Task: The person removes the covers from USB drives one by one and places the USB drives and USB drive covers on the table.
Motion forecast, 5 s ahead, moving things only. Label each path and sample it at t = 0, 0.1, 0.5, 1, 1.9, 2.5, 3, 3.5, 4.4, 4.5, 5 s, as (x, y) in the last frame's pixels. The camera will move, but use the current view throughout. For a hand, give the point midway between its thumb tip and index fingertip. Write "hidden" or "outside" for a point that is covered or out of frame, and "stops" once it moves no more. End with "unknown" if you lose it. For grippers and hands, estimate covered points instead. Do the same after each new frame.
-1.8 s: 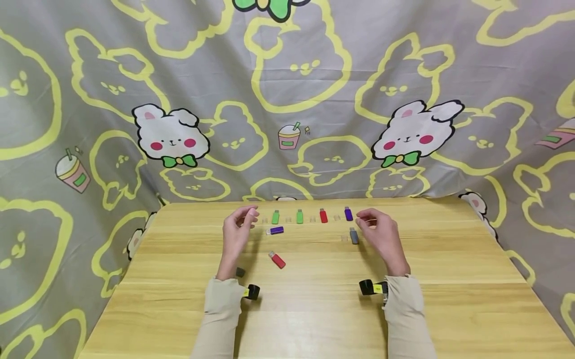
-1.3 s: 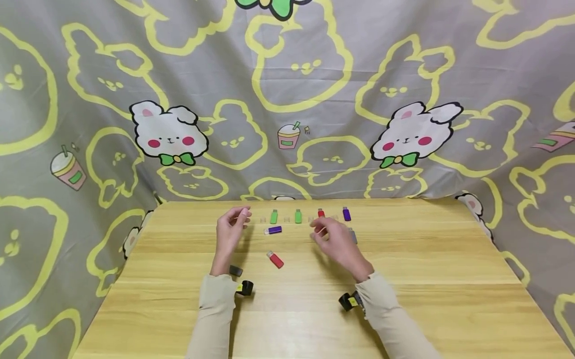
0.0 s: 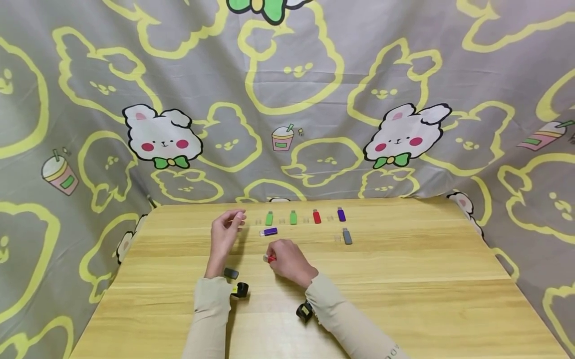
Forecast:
red USB drive: (271, 258) (274, 254) (289, 236) (294, 233) (294, 233) (293, 234) (303, 236) (318, 231) (321, 240) stops
clear USB cover: (266, 257) (268, 254) (281, 234) (287, 228) (288, 231) (287, 231) (279, 226) (279, 227) (282, 228) stops
left hand: (243, 213) (243, 213) (256, 215) (283, 225) (290, 231) (288, 229) (278, 225) (280, 226) (282, 227) stops
right hand: (270, 263) (270, 259) (283, 240) (291, 232) (294, 234) (293, 234) (301, 237) (319, 228) (322, 236) stops

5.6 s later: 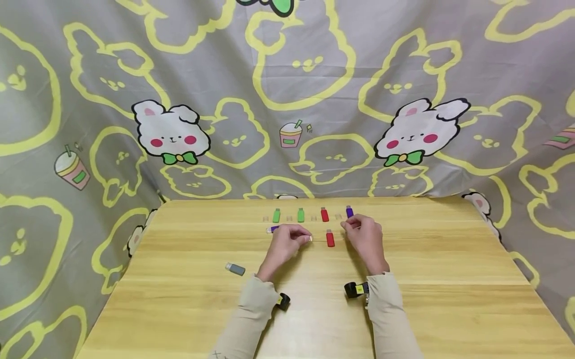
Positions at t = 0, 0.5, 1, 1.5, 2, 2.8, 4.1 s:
purple USB drive: (274, 229) (274, 229) (274, 229) (274, 229) (274, 229) (274, 230) (291, 223)
clear USB cover: (269, 230) (269, 230) (269, 230) (269, 230) (269, 230) (268, 231) (283, 222)
left hand: (310, 238) (318, 238) (320, 239) (317, 237) (267, 210) (242, 209) (259, 212)
right hand: (345, 225) (355, 222) (356, 223) (355, 224) (323, 222) (273, 232) (286, 225)

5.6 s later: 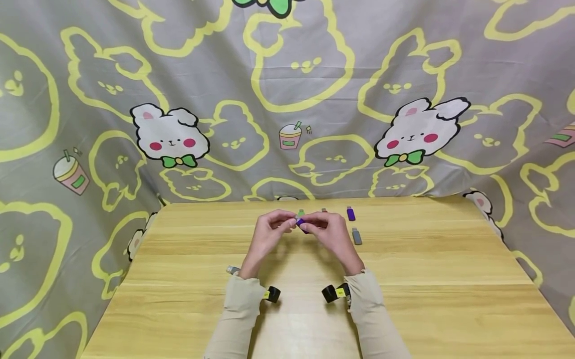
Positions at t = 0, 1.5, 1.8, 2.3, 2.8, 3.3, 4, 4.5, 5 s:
purple USB drive: (301, 223) (301, 225) (302, 225) (314, 225) (311, 228) (306, 231) (304, 240) stops
clear USB cover: (295, 219) (295, 222) (296, 222) (279, 217) (283, 220) (281, 220) (285, 225) (287, 230) (295, 238)
left hand: (296, 220) (295, 221) (296, 221) (278, 216) (283, 220) (281, 221) (284, 226) (287, 231) (293, 236)
right hand: (301, 223) (302, 225) (302, 226) (313, 226) (311, 226) (307, 228) (306, 238) (313, 230) (336, 223)

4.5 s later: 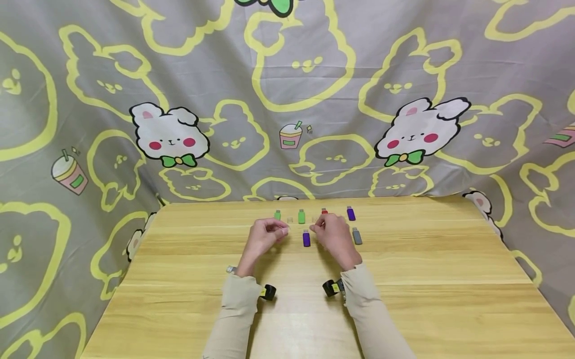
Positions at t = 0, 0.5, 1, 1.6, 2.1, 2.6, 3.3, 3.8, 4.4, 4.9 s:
clear USB cover: (287, 230) (296, 238) stops
gray USB drive: (234, 269) (234, 269) (234, 269) (234, 269) (234, 269) (234, 269) (234, 269) (234, 270) (265, 249) (294, 226)
clear USB cover: (229, 268) (229, 268) (229, 268) (229, 268) (229, 268) (229, 268) (229, 268) (229, 270) (259, 249) (289, 223)
left hand: (288, 231) (294, 236) (297, 241) (291, 234) (257, 211) (211, 212) (201, 223) (201, 223) (225, 215) (268, 214)
right hand: (314, 230) (337, 223) (347, 226) (343, 227) (325, 229) (303, 233) (242, 263) (236, 275) (263, 254) (294, 227)

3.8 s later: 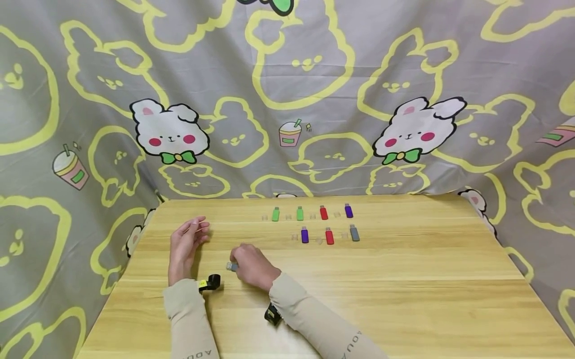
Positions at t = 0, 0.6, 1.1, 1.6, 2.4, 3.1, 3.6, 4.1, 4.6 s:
gray USB drive: (234, 265) (264, 245) (293, 222) (295, 217) (294, 221) (307, 222) (289, 228) (277, 235) (276, 239)
clear USB cover: (228, 265) (259, 244) (288, 220) (288, 213) (288, 218) (268, 214) (258, 215) (257, 219) (256, 224)
left hand: (200, 220) (225, 212) (267, 210) (288, 213) (290, 217) (269, 213) (257, 214) (255, 220) (255, 224)
right hand: (235, 270) (262, 250) (293, 223) (298, 219) (294, 222) (307, 222) (290, 227) (275, 231) (280, 235)

